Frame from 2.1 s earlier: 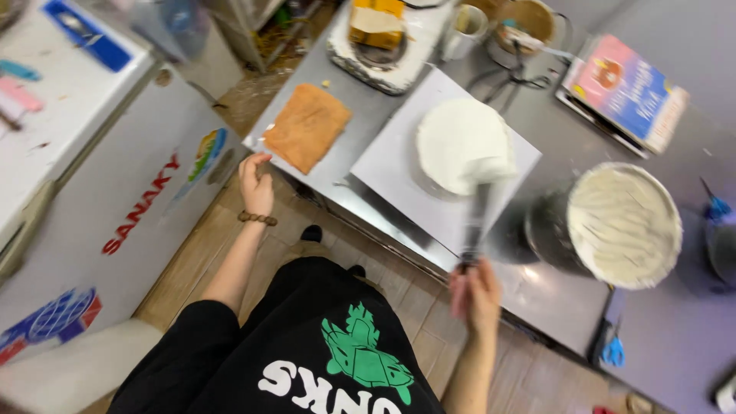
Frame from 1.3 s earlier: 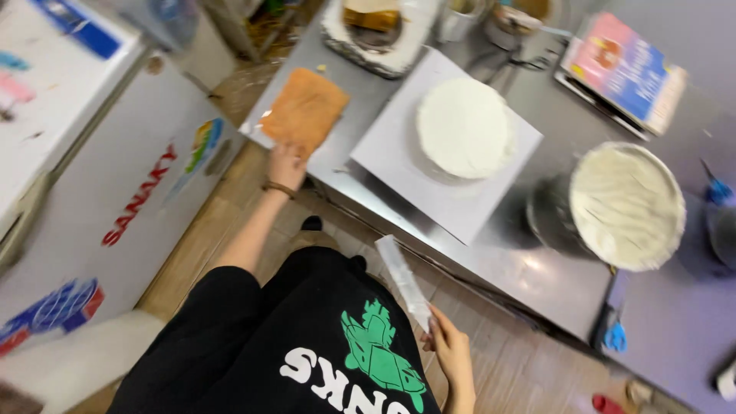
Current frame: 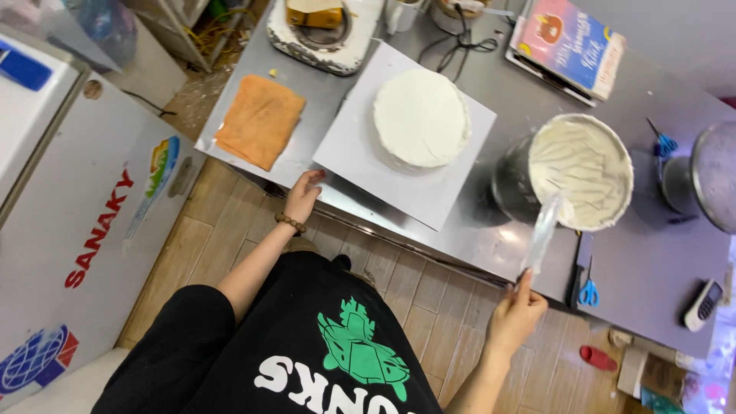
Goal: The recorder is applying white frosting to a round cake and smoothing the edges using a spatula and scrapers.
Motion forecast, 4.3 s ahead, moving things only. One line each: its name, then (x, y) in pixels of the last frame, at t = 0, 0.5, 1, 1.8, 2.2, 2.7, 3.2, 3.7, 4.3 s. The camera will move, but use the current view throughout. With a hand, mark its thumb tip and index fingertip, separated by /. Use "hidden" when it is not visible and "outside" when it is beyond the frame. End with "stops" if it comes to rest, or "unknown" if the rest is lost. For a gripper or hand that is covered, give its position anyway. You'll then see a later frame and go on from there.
white frosted round cake on square board: (417, 122) (418, 123) (417, 126) (401, 122) (404, 130) (416, 134) (414, 123) (412, 116) (410, 130)
pink-handled icing spatula: (535, 255) (472, 257) (448, 230) (427, 222) (425, 227) (426, 225) (436, 228) (480, 298) (383, 64)
left hand: (319, 189)/(321, 172) (341, 183)/(348, 176) (308, 155)/(327, 157) (311, 168)/(361, 175) (321, 166)/(370, 179) (334, 169)/(375, 182) (299, 162)/(351, 162) (315, 176)/(368, 180) (336, 179)/(375, 185)
right hand: (509, 287)/(531, 269) (475, 292)/(486, 270) (466, 258)/(464, 243) (442, 246)/(439, 233) (438, 249)/(432, 235) (440, 248)/(435, 233) (447, 254)/(441, 234) (484, 311)/(482, 299) (380, 70)/(390, 78)

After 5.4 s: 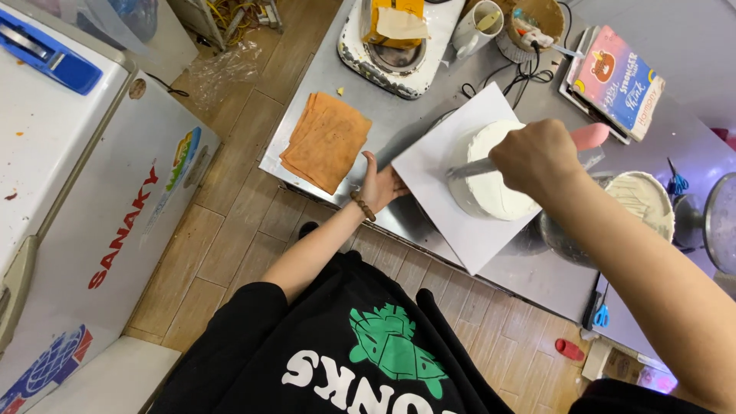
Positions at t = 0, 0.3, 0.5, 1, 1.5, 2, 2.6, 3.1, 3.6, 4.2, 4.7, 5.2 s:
white frosted round cake on square board: (489, 178) (491, 183) (490, 186) (476, 170) (480, 160) (484, 166) (474, 164) (481, 156) (486, 166) (477, 159) (495, 159) (499, 169)
pink-handled icing spatula: (514, 156) (513, 147) (510, 164) (498, 181) (501, 177) (515, 179) (504, 180) (514, 173) (518, 179) (506, 187) (535, 206) (630, 276)
left hand: (362, 153)/(409, 156) (386, 175)/(427, 192) (368, 152)/(412, 162) (362, 146)/(410, 152) (351, 145)/(398, 135) (373, 162)/(418, 174) (371, 145)/(412, 169) (354, 145)/(397, 147) (361, 155)/(403, 147) (373, 152)/(416, 181) (373, 148)/(421, 171) (417, 170)/(417, 168)
right hand: (519, 164)/(523, 170) (518, 155)/(522, 160) (515, 172)/(520, 178) (504, 189)/(510, 198) (508, 186)/(514, 193) (520, 184)/(523, 195) (507, 188)/(514, 195) (516, 178)/(521, 187) (523, 183)/(528, 195) (508, 192)/(513, 200) (541, 209)/(538, 216) (595, 295)/(618, 288)

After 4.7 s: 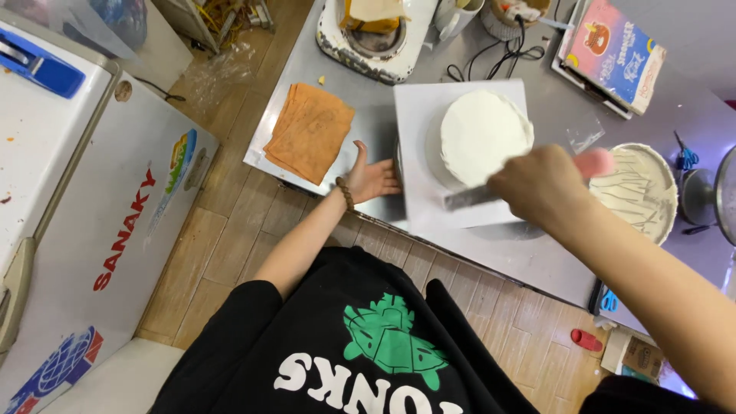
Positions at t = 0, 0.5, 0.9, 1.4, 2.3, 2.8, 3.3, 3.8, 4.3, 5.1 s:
white frosted round cake on square board: (481, 143) (485, 154) (483, 148) (470, 145) (466, 144) (466, 142) (462, 147) stops
pink-handled icing spatula: (514, 186) (629, 258) (547, 295) (535, 203) (568, 201) (593, 298) (578, 220) (551, 195) (558, 188) (631, 288)
left hand: (355, 139)/(408, 161) (400, 159)/(403, 157) (422, 209)/(417, 199) (408, 202)/(402, 184) (413, 213)/(407, 190) (412, 208)/(412, 193) (434, 230)/(434, 221) stops
right hand: (520, 189)/(518, 196) (593, 279)/(616, 271) (515, 318)/(539, 310) (530, 239)/(535, 221) (565, 229)/(562, 210) (563, 320)/(583, 308) (590, 256)/(594, 231) (564, 231)/(565, 204) (567, 219)/(569, 196) (614, 311)/(629, 296)

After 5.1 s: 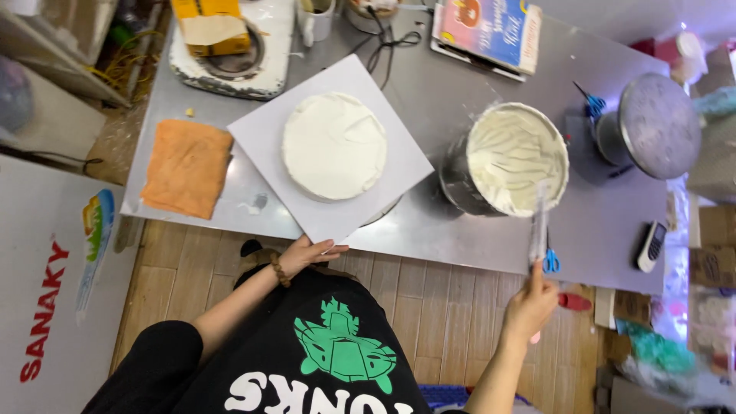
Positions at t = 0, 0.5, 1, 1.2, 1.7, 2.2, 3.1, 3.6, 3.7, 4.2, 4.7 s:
white frosted round cake on square board: (333, 148) (331, 149) (332, 151) (333, 151) (339, 151) (340, 148) (345, 141) (347, 140) (351, 139) (354, 144) (356, 153)
pink-handled icing spatula: (538, 251) (604, 245) (574, 231) (548, 232) (401, 165) (388, 165) (398, 138) (405, 142) (383, 161) (385, 174) (378, 191)
left hand: (332, 240)/(339, 233) (343, 243)/(355, 234) (343, 245)/(355, 233) (348, 245)/(359, 233) (344, 245)/(356, 234) (342, 244)/(353, 234) (259, 191)/(274, 190) (249, 200)/(297, 201) (243, 198)/(284, 194) (228, 206)/(280, 197) (204, 201)/(260, 181)
right hand: (529, 279)/(537, 260) (636, 273)/(616, 254) (597, 240)/(581, 222) (570, 254)/(560, 238) (418, 197)/(411, 176) (407, 194)/(399, 174) (415, 164)/(409, 145) (416, 168)/(413, 151) (404, 185)/(399, 169) (407, 197)/(403, 182) (408, 209)/(402, 193)

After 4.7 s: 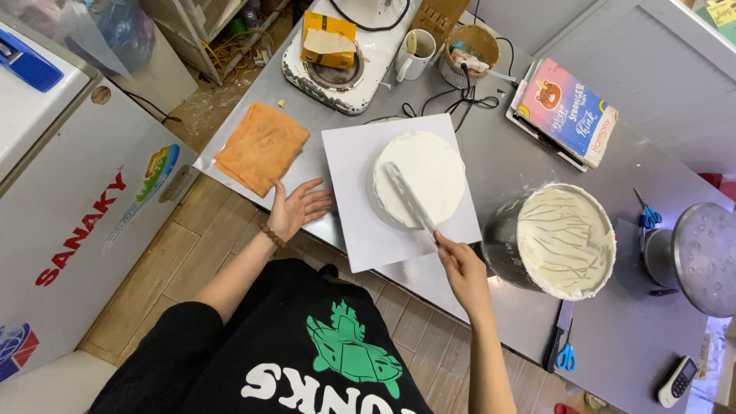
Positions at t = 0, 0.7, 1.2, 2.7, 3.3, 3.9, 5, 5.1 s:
white frosted round cake on square board: (415, 183) (406, 187) (400, 182) (401, 168) (398, 180) (417, 176) (417, 179) (411, 173)
pink-handled icing spatula: (425, 223) (462, 205) (455, 193) (471, 209) (451, 231) (445, 239) (437, 234) (434, 226)
left hand: (272, 179)/(321, 179) (281, 193)/(329, 197) (276, 187)/(327, 192) (272, 172)/(317, 163) (292, 185)/(341, 191) (303, 173)/(360, 186) (335, 185)/(369, 193) (300, 174)/(353, 188)
right hand: (448, 249)/(447, 232) (467, 233)/(469, 218) (461, 219)/(463, 205) (477, 238)/(479, 223) (459, 261)/(462, 247) (453, 267)/(457, 253) (445, 263)/(449, 248) (442, 257)/(446, 243)

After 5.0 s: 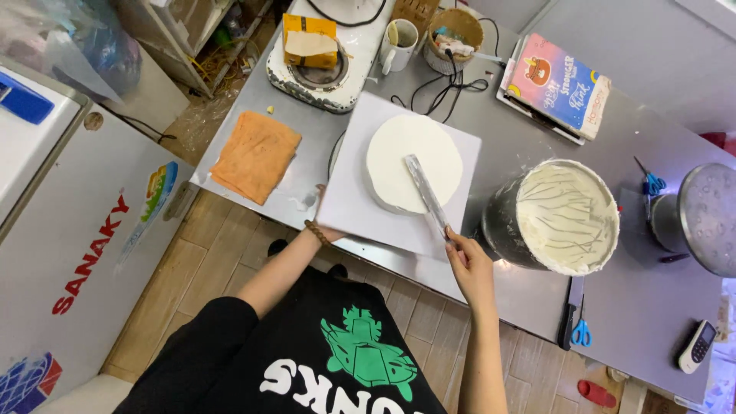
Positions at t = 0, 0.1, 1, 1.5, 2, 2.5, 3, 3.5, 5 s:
pink-handled icing spatula: (437, 219) (434, 210) (466, 216) (461, 211) (514, 319) (459, 258) (469, 234) (466, 241) (466, 241)
left hand: (331, 182)/(366, 186) (295, 175)/(349, 182) (300, 187)/(355, 195) (298, 180)/(349, 183) (336, 202)/(350, 199) (340, 209)/(351, 214) (347, 223)/(354, 228) (354, 228)/(360, 245) (253, 140)/(258, 134)
right hand: (447, 246)/(450, 230) (444, 240)/(446, 226) (470, 246)/(475, 231) (460, 250)/(462, 231) (498, 343)/(513, 331) (453, 278)/(474, 262) (461, 249)/(475, 239) (405, 255)/(403, 256) (265, 154)/(271, 139)

